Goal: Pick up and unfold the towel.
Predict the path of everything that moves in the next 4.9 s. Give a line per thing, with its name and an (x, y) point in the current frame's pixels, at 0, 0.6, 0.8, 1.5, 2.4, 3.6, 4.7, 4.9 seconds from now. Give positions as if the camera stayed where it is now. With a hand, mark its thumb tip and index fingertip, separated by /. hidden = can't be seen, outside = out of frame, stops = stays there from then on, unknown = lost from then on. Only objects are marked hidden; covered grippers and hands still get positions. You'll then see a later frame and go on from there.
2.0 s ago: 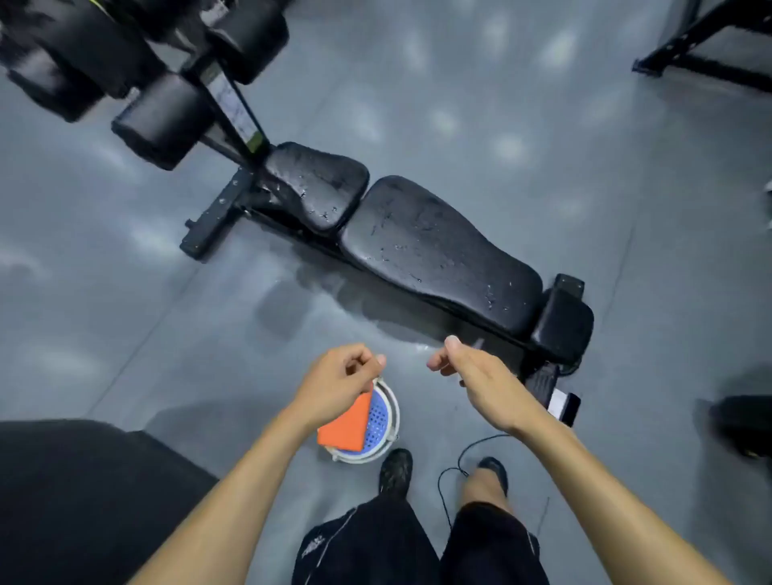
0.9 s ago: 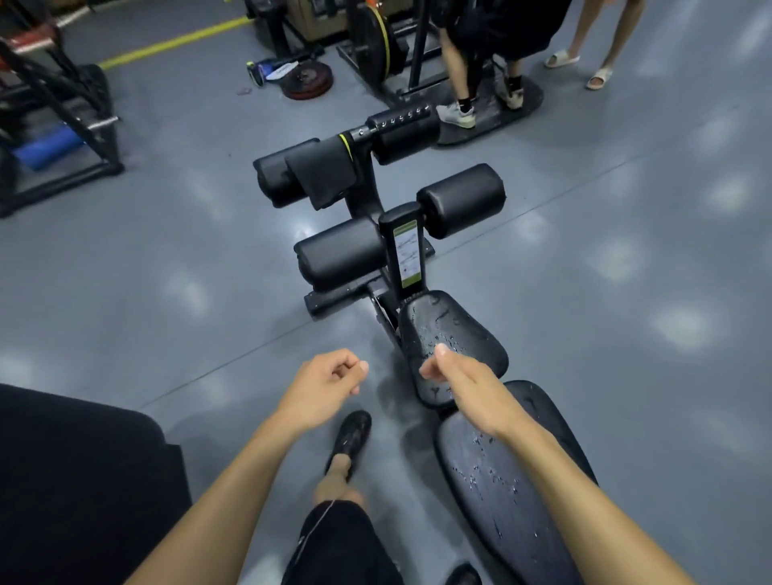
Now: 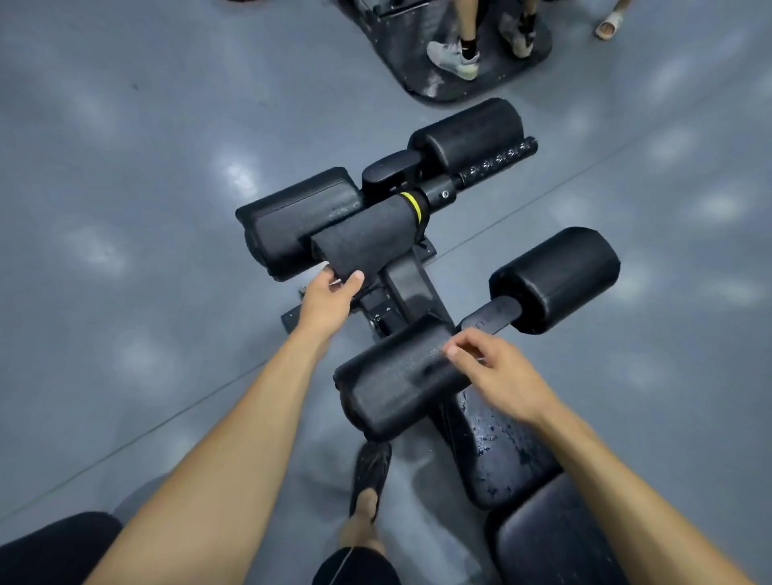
dark gray and yellow towel: (368, 238) (394, 252) (442, 299) outside (569, 530) outside (503, 552) (505, 534)
left hand: (359, 273)/(356, 266) (405, 259)/(399, 245) (484, 279)/(478, 267) outside (599, 522)/(604, 506) outside (498, 549)/(533, 571) (504, 531)/(541, 545)
right hand: (449, 350)/(446, 360) (480, 366)/(477, 369) (538, 393)/(544, 367) outside (599, 549)/(608, 534) outside (531, 580)/(528, 561) (537, 546)/(534, 529)

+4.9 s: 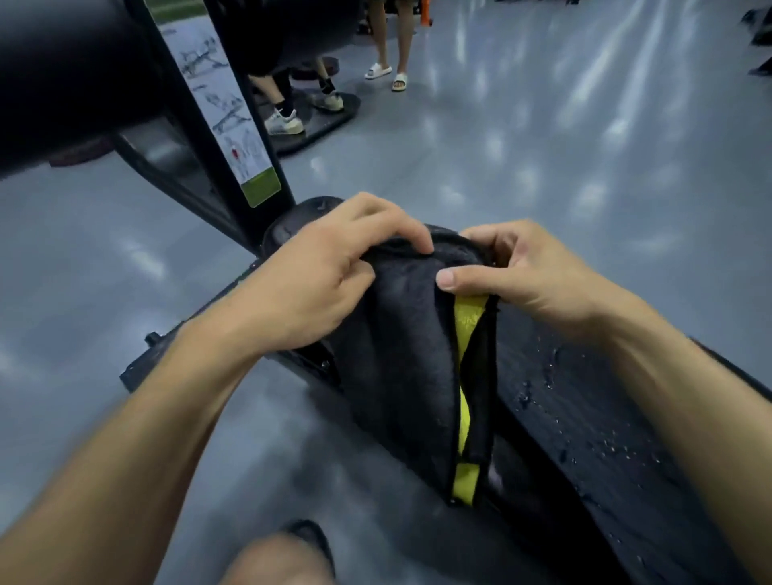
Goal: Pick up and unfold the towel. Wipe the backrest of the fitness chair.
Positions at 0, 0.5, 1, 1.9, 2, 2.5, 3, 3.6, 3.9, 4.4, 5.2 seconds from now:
dark gray and yellow towel: (416, 350) (421, 382) (398, 482) (435, 489) (414, 475) (375, 418) (346, 456) (318, 397) (335, 359) (324, 365) (328, 364)
left hand: (346, 271)/(429, 247) (437, 292)/(447, 273) (424, 370)/(415, 347) (359, 405)/(360, 395) (349, 398)/(348, 389) (377, 358)/(377, 337) (357, 369)/(331, 361) (283, 333)/(275, 260) (300, 337)/(331, 318) (289, 329)/(321, 320) (300, 352)/(292, 320)
right hand: (440, 278)/(433, 271) (451, 301)/(445, 298) (390, 322)/(397, 330) (474, 392)/(460, 342) (450, 381)/(446, 368) (410, 317)/(419, 340) (360, 382)/(389, 376) (373, 320)/(367, 311) (398, 227)/(370, 271) (366, 366)/(398, 301) (351, 384)/(379, 373)

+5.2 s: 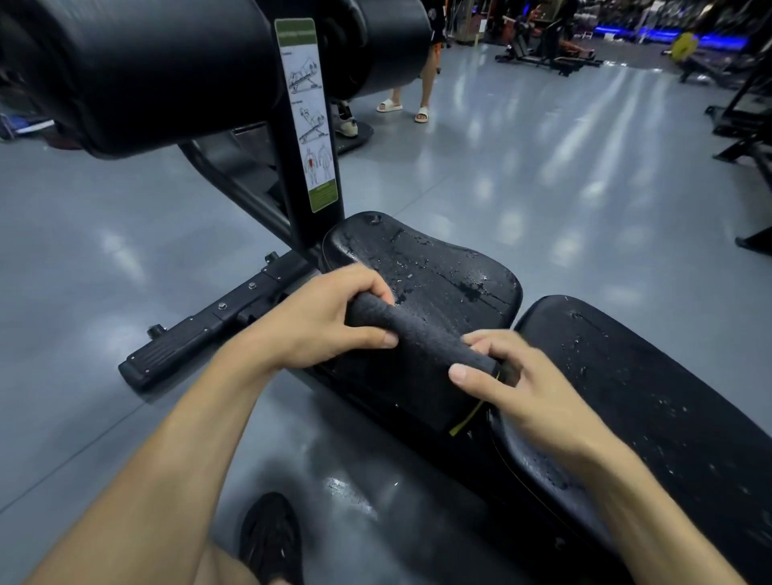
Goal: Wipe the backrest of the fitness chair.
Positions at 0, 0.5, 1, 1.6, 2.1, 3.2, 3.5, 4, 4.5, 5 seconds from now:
dark gray and yellow towel: (422, 356) (571, 355) (470, 355) (428, 316) (387, 302) (401, 320) (365, 261) (361, 265) (354, 230) (359, 218)
left hand: (398, 343)/(392, 314) (372, 318)/(379, 311) (343, 326)/(350, 331) (320, 291)/(333, 286) (285, 273)/(300, 263) (307, 252)/(319, 261) (298, 243)/(318, 255) (294, 254)/(317, 260) (257, 232)/(289, 245) (261, 233)/(289, 238)
right hand: (447, 374)/(462, 368) (562, 306)/(583, 309) (412, 390)/(472, 315) (378, 323)/(410, 270) (341, 334)/(363, 267) (355, 349)/(380, 277) (318, 287)/(347, 223) (327, 307)/(341, 234) (321, 254)/(333, 207) (338, 216)/(351, 208)

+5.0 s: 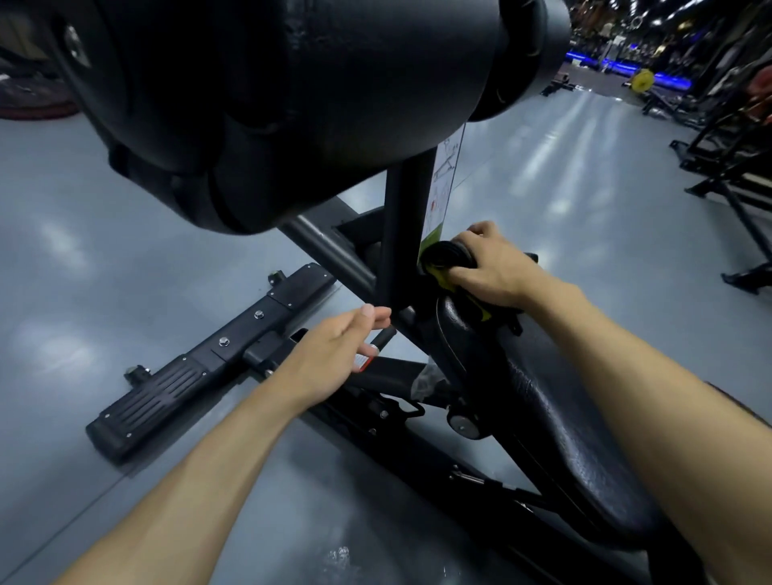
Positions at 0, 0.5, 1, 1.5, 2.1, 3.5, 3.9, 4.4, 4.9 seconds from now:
dark gray and yellow towel: (470, 275) (465, 275) (474, 306) (457, 279) (453, 288) (495, 279) (501, 298) (489, 271) (496, 307)
left hand: (365, 303)/(391, 305) (333, 307)/(358, 305) (323, 321)/(347, 323) (334, 316)/(358, 320) (329, 312)/(355, 315) (382, 315)/(401, 330) (424, 305)/(440, 296) (428, 289)/(444, 274) (411, 283)/(434, 274)
right hand: (447, 272)/(454, 259) (428, 290)/(425, 284) (474, 281)/(463, 285) (444, 275)/(436, 272) (412, 322)/(409, 316) (443, 262)/(473, 240) (465, 334)/(473, 268) (466, 252)/(469, 260) (469, 340)/(459, 293)

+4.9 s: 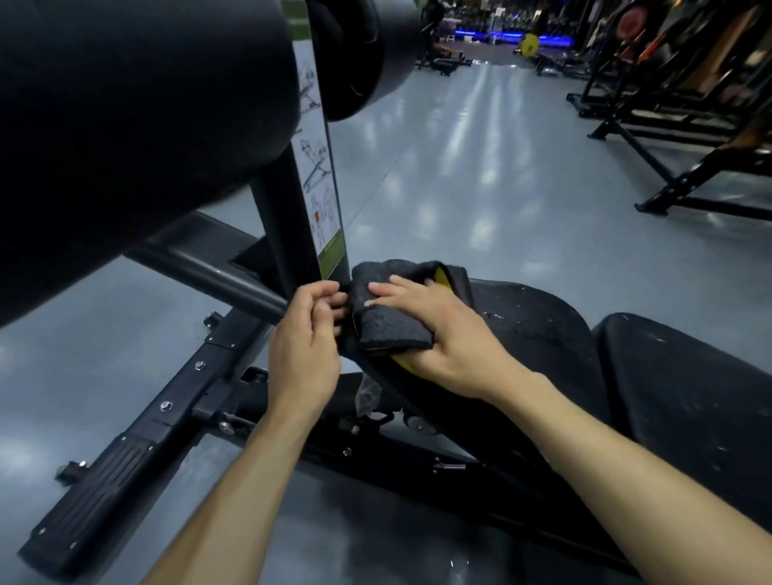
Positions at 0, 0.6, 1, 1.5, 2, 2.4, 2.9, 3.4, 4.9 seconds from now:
dark gray and yellow towel: (408, 304) (487, 291) (476, 298) (451, 284) (436, 296) (513, 320) (530, 344) (485, 295) (580, 346)
left hand: (319, 302)/(340, 286) (374, 319)/(385, 293) (374, 319)/(367, 269) (358, 318)/(351, 266) (356, 321)/(360, 270) (375, 329)/(392, 298) (406, 334)/(421, 311) (404, 330)/(411, 296) (404, 332)/(418, 302)
right hand: (389, 346)/(370, 299) (462, 298)/(456, 258) (451, 314)/(440, 269) (427, 287)/(417, 247) (408, 299)/(404, 252) (491, 322)/(493, 271) (501, 357)/(492, 303) (464, 303)/(450, 278) (549, 360)/(548, 309)

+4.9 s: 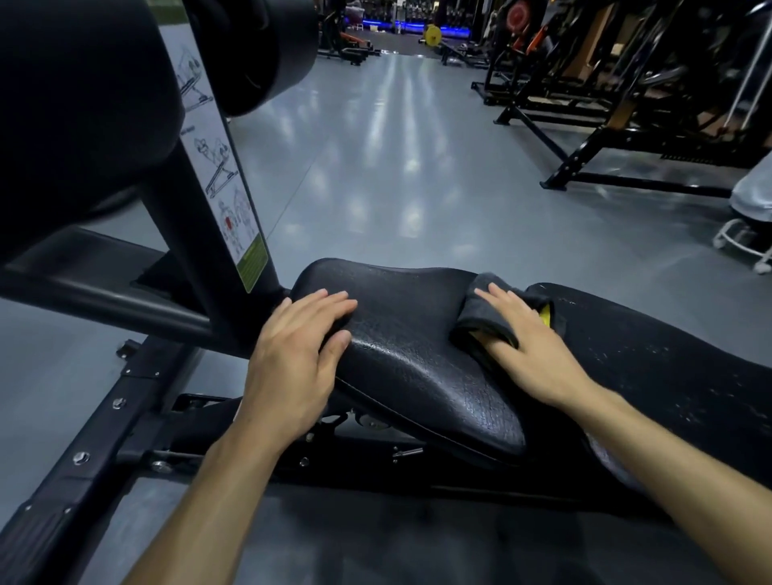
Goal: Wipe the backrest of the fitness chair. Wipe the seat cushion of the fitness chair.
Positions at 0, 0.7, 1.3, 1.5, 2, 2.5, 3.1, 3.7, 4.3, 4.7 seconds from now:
dark gray and yellow towel: (507, 320) (409, 293) (353, 307) (359, 266) (462, 390) (481, 406) outside (753, 529) (676, 440) (664, 442)
left hand: (342, 332)/(352, 300) (345, 330)/(340, 281) (261, 330)/(278, 288) (254, 330)/(270, 287) (281, 356)/(312, 331) (411, 389)/(439, 363) (481, 402)/(473, 387) (522, 387)/(528, 379) (515, 378)/(520, 366) (522, 378)/(521, 363)
right hand: (482, 336)/(476, 289) (393, 330)/(363, 283) (342, 336)/(307, 290) (325, 262)/(311, 251) (436, 441)/(428, 357) (435, 444)/(444, 359) outside (681, 526)/(723, 465) (644, 400)/(645, 368) (621, 418)/(620, 363)

